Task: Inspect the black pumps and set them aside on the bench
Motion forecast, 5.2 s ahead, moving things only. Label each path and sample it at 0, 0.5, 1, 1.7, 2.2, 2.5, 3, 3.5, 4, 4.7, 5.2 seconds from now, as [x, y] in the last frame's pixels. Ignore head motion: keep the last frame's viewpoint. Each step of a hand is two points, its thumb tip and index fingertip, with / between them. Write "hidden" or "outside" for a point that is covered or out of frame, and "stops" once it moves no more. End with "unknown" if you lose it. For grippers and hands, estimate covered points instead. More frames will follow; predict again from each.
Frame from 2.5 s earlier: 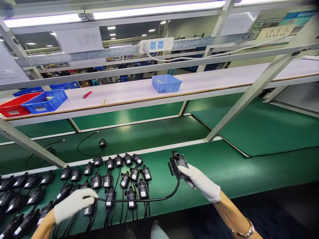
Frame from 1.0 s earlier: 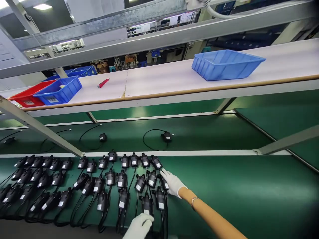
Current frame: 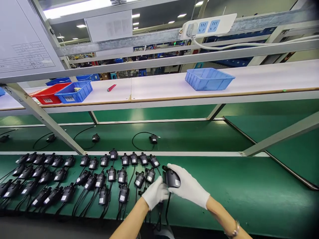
black pump with cable: [172, 178] [159, 233] outside hidden hidden outside [271, 162] [221, 106] [187, 115] [151, 153] [151, 153]
black pump with cable: [155, 161] [155, 161] [155, 161] [155, 161] [155, 161] [155, 161] [155, 161] [155, 161] [155, 161] [165, 157] [172, 179]
left hand: [159, 176]/[169, 183] [149, 186]/[178, 192] unknown
right hand: [174, 186]/[168, 166] [169, 219]/[166, 179] [161, 218]/[161, 184] [167, 215]/[159, 191] [171, 212]/[163, 190] [190, 223]/[186, 200] [208, 169]/[211, 173] [202, 137]/[208, 141] [178, 137]/[181, 137] [165, 162]/[162, 154] [171, 187]/[164, 162]

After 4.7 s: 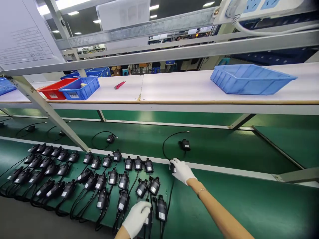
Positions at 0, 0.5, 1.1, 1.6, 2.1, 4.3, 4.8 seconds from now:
black pump with cable: [173, 167] [181, 204] [165, 210] [168, 220] outside outside [188, 219]
left hand: [150, 207]/[152, 206] [169, 185]/[191, 193] [146, 194]/[177, 197] [147, 217]/[164, 194] [145, 231]/[182, 217] outside/[164, 209] [121, 235]/outside
right hand: [172, 172]/[170, 162] [180, 217]/[173, 183] outside/[179, 218] outside/[172, 210] outside/[189, 236] outside/[168, 220] outside/[177, 206]

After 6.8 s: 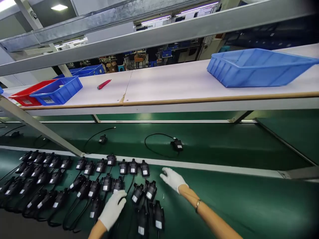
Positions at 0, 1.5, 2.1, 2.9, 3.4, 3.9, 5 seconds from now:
black pump with cable: [159, 216] outside outside outside outside outside [252, 216]
left hand: [124, 199]/[127, 195] outside/[130, 226] outside outside unknown
right hand: [163, 174]/[164, 169] outside outside outside outside outside [222, 194]/[219, 197]

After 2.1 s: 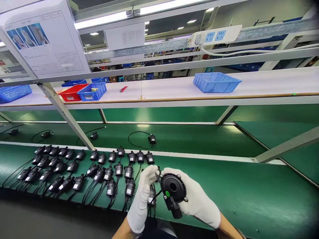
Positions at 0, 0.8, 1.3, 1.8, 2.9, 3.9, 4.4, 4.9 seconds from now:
black pump with cable: [172, 191] [174, 191] [201, 169] [202, 175] [241, 98] [190, 112] [175, 123] [129, 143]
left hand: [146, 184]/[153, 168] [149, 189]/[166, 205] unknown
right hand: [171, 194]/[162, 174] [171, 194]/[162, 175] [179, 188]/[171, 169] [186, 186]/[179, 168] [209, 157]/[208, 162] [185, 135]/[184, 137] [175, 137]/[178, 137] [157, 176]/[158, 172]

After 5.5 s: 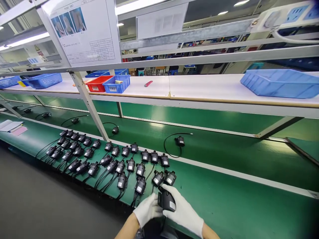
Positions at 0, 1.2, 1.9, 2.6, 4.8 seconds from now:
black pump with cable: [167, 200] [179, 201] [183, 202] [210, 202] [161, 135]
left hand: [154, 193]/[163, 198] [174, 200]/[175, 183] [158, 202]/[175, 215] [121, 199]/[122, 214] unknown
right hand: [170, 212]/[162, 187] [178, 204]/[170, 180] [180, 209]/[171, 185] [213, 222]/[196, 182] [172, 180]/[172, 169]

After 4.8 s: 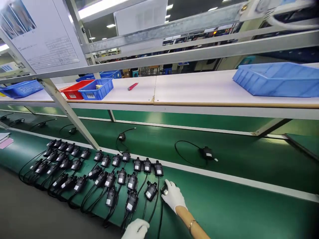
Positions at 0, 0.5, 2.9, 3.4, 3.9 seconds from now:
black pump with cable: [165, 189] [166, 219] hidden [166, 165] [181, 186]
right hand: [165, 195]/[165, 181] [167, 238]/[156, 192] unknown

